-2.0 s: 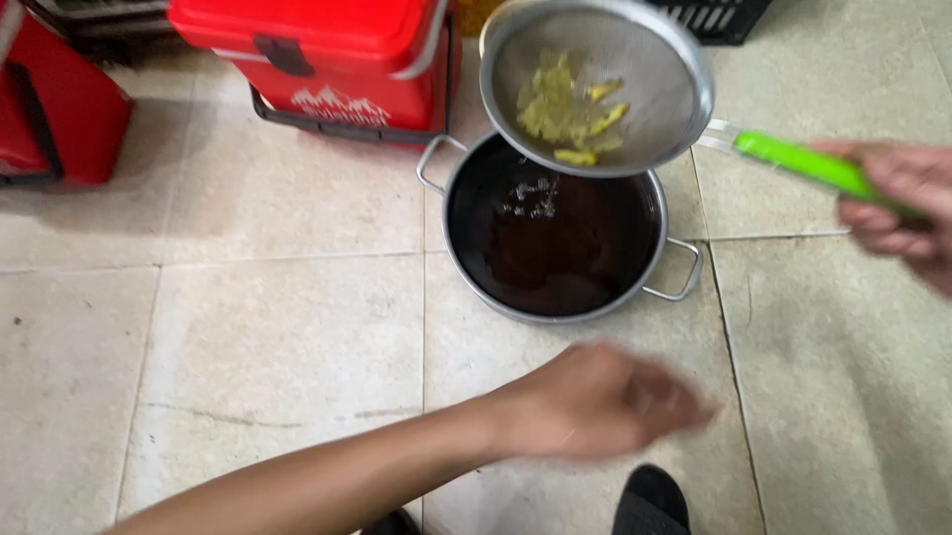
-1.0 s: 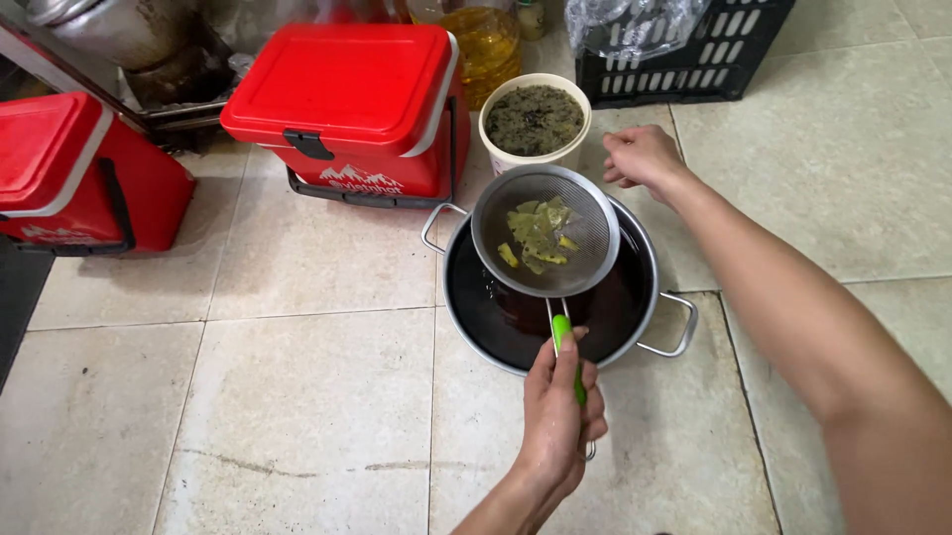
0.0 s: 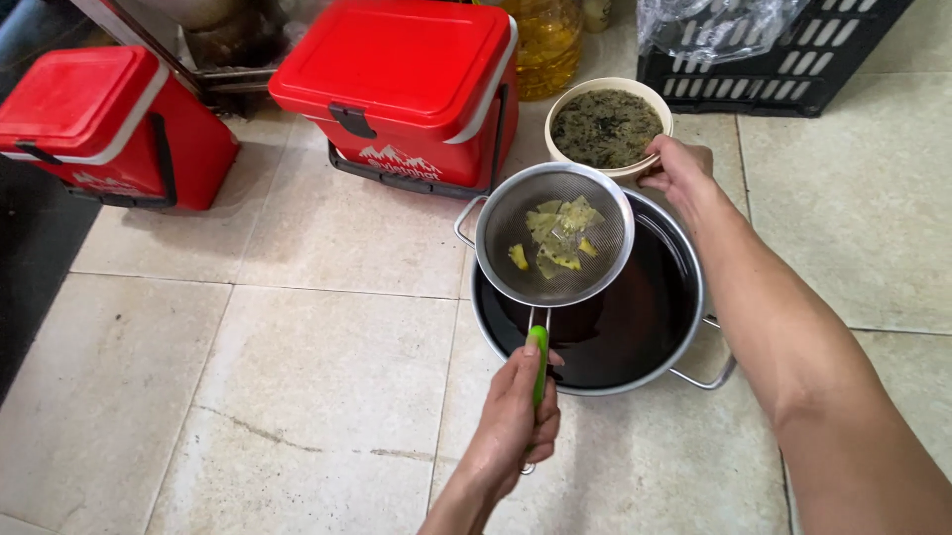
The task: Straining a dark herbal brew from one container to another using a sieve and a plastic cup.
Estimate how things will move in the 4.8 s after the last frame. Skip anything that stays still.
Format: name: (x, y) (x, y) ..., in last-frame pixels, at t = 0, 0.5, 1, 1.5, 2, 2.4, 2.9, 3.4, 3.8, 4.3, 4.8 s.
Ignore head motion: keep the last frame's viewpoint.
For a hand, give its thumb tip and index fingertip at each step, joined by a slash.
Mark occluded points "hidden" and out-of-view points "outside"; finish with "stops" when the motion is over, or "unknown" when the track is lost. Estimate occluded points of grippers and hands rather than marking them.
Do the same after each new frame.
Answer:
metal sieve with green handle: (553, 235) (583, 244) (613, 246) (579, 271) (560, 267) (554, 272) (546, 267) (554, 268) (547, 274) stops
white labelled bucket of herbs: (607, 137) (703, 167) (860, 226) (924, 265) (763, 318) (691, 345) (610, 394) (627, 387) (623, 397) (629, 400) (625, 412)
left hand: (529, 340)/(560, 367) (537, 350)/(561, 381) (539, 341)/(550, 380) (527, 356)/(540, 392) (530, 350)/(541, 380) (528, 350)/(534, 384) (518, 347)/(534, 379) (526, 344)/(545, 383) (521, 346)/(535, 389) stops
right hand: (650, 148)/(647, 150) (751, 165)/(745, 172) (922, 214)/(909, 212) outside outside (928, 308)/(904, 311) (883, 339)/(872, 343) (890, 334)/(881, 339) (899, 341)/(891, 344) (904, 341)/(898, 343) (906, 343)/(897, 350)

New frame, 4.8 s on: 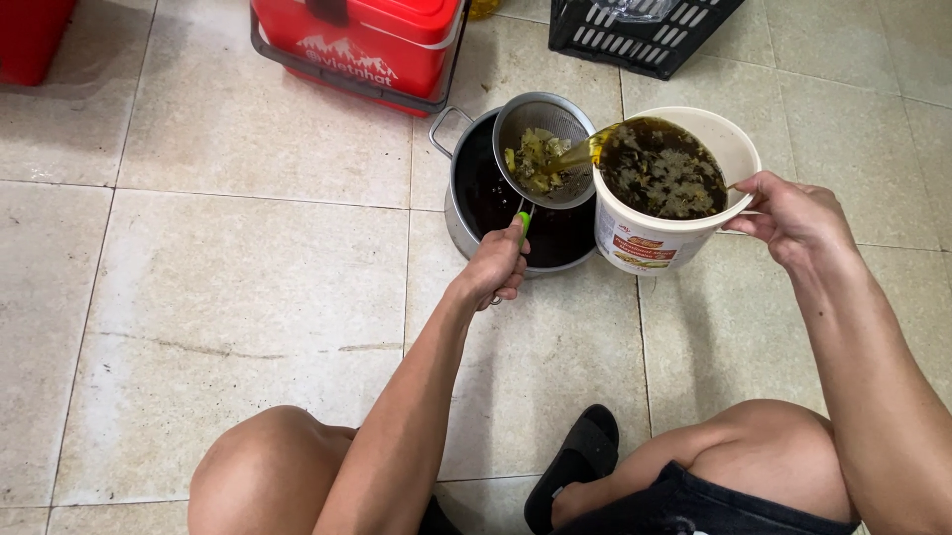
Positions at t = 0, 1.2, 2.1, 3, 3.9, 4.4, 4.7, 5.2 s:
right hand: (751, 184)/(742, 193) (749, 174)/(741, 185) (750, 163)/(741, 174) (746, 158)/(748, 177) (752, 157)/(759, 160) (751, 158)/(770, 153) stops

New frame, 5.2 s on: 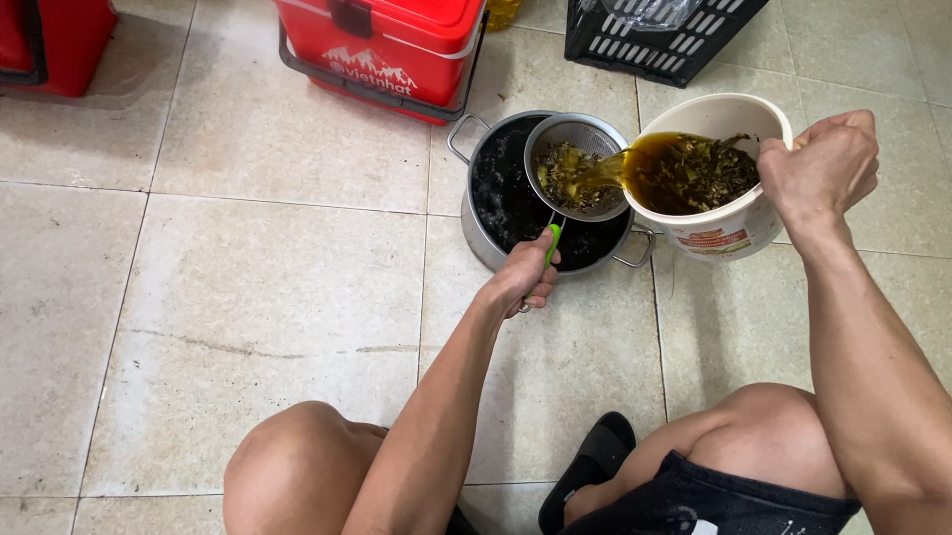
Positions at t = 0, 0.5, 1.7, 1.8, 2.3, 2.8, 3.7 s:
metal sieve with green handle: (577, 166) (581, 162) (623, 150) (629, 150) (652, 144) (734, 127) (869, 138)
white labelled bucket of herbs: (707, 174) (720, 168) (730, 201) (730, 204) (742, 205) (731, 192) (779, 210)
left hand: (549, 227)/(556, 259) (550, 224)/(557, 257) (547, 205)/(546, 244) (549, 204)/(549, 244) (566, 202)/(566, 243) (623, 191)/(625, 239) (788, 189)/(789, 229)
right hand: (782, 158)/(798, 155) (811, 154)/(806, 161) unknown

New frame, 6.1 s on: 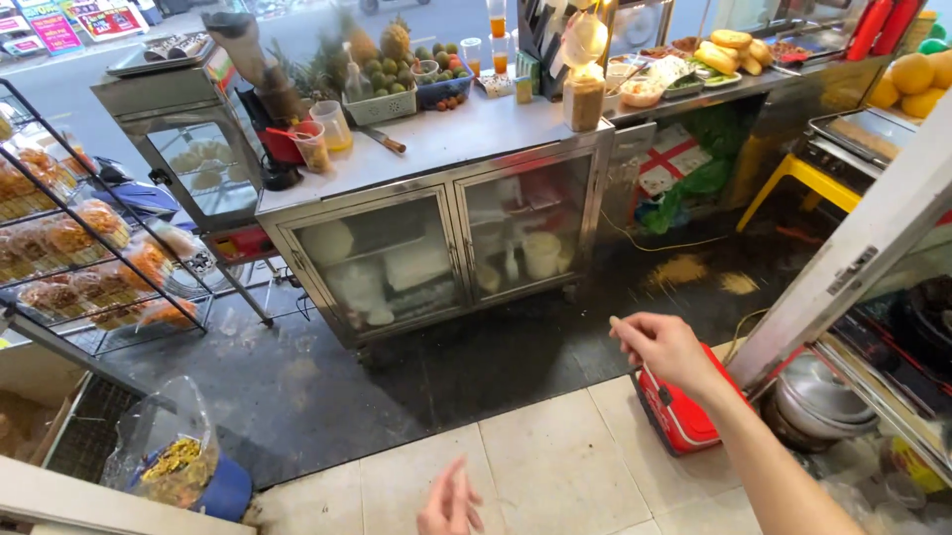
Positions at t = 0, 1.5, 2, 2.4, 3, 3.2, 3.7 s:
clear plastic cup: hidden hidden hidden outside outside outside (13, 427)
left hand: (457, 470)/(456, 449) (83, 293)/(88, 294) (10, 355)/(10, 359) outside (8, 341)/(25, 346) (18, 306)/(29, 323) (78, 260)/(93, 279)
right hand: (619, 324)/(616, 340) (169, 168)/(179, 179) outside outside outside outside outside

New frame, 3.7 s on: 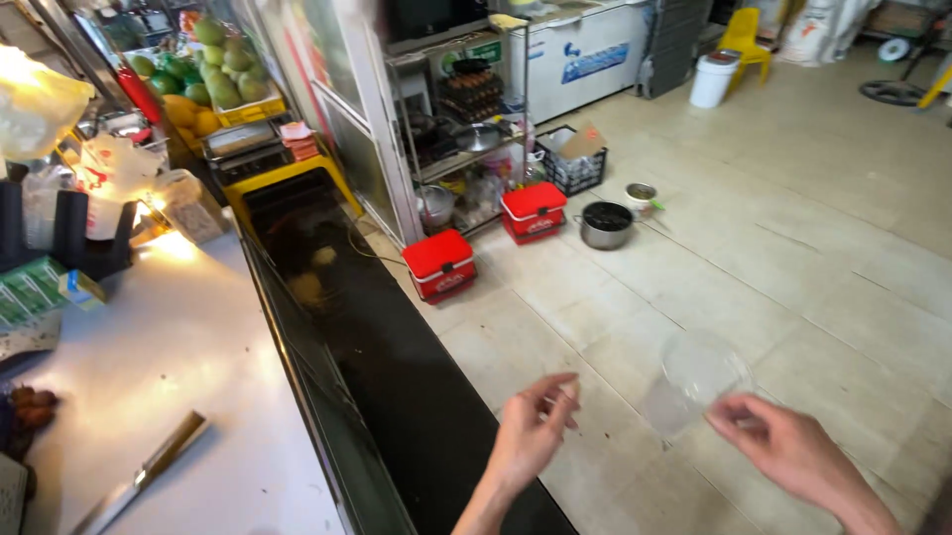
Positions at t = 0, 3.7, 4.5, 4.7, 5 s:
clear plastic cup: (690, 383) outside (203, 217) stops
empty cream plastic bucket: hidden (398, 3) (331, 145) (324, 167) (316, 174)
empty white plastic bucket: hidden (416, 60) (384, 282) (383, 297) (378, 307)
left hand: (574, 392)/(576, 377) (377, 48)/(391, 47) (336, 310)/(361, 298) (350, 332)/(371, 317) (354, 317)/(372, 302)
right hand: (713, 421)/(718, 414) (428, 22)/(428, 32) (349, 144)/(347, 156) (349, 158)/(349, 165) (342, 156)/(340, 162)

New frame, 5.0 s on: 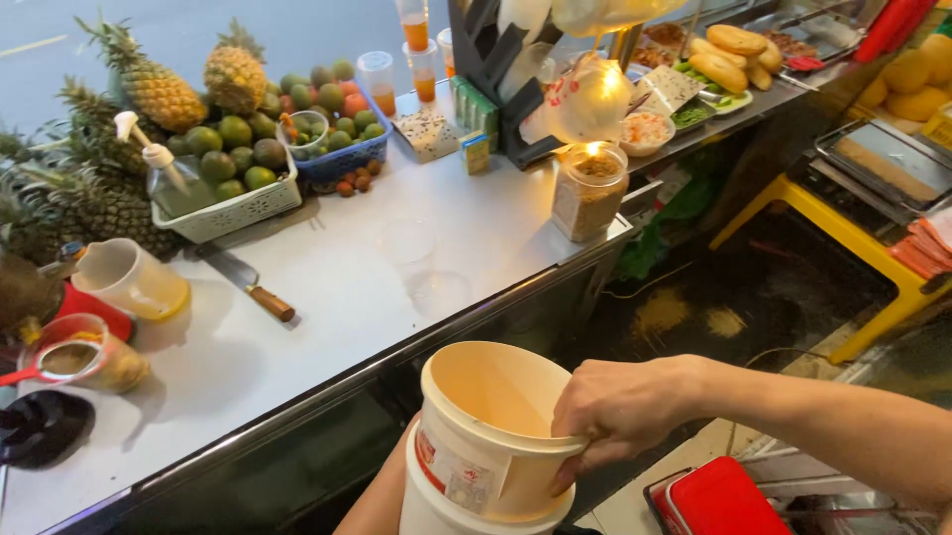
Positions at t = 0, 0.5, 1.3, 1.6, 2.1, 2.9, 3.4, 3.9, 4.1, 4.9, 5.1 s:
clear plastic cup: (415, 260) (415, 260) (415, 260) (415, 260) (504, 210) hidden hidden outside outside outside outside
empty cream plastic bucket: (498, 424) (618, 272) (501, 309) (403, 292) (412, 333) outside outside outside outside outside outside
empty white plastic bucket: (469, 513) (482, 468) (420, 462) (405, 433) (423, 457) outside outside outside outside outside outside
left hand: (449, 472)/(484, 499) (483, 395)/(541, 425) (408, 398)/(430, 310) (382, 374)/(378, 357) (384, 402)/(386, 380) outside outside outside outside outside outside
right hand: (572, 488)/(569, 478) (696, 316)/(684, 319) (499, 351)/(510, 339) (421, 321)/(411, 312) (502, 244)/(512, 241) unknown

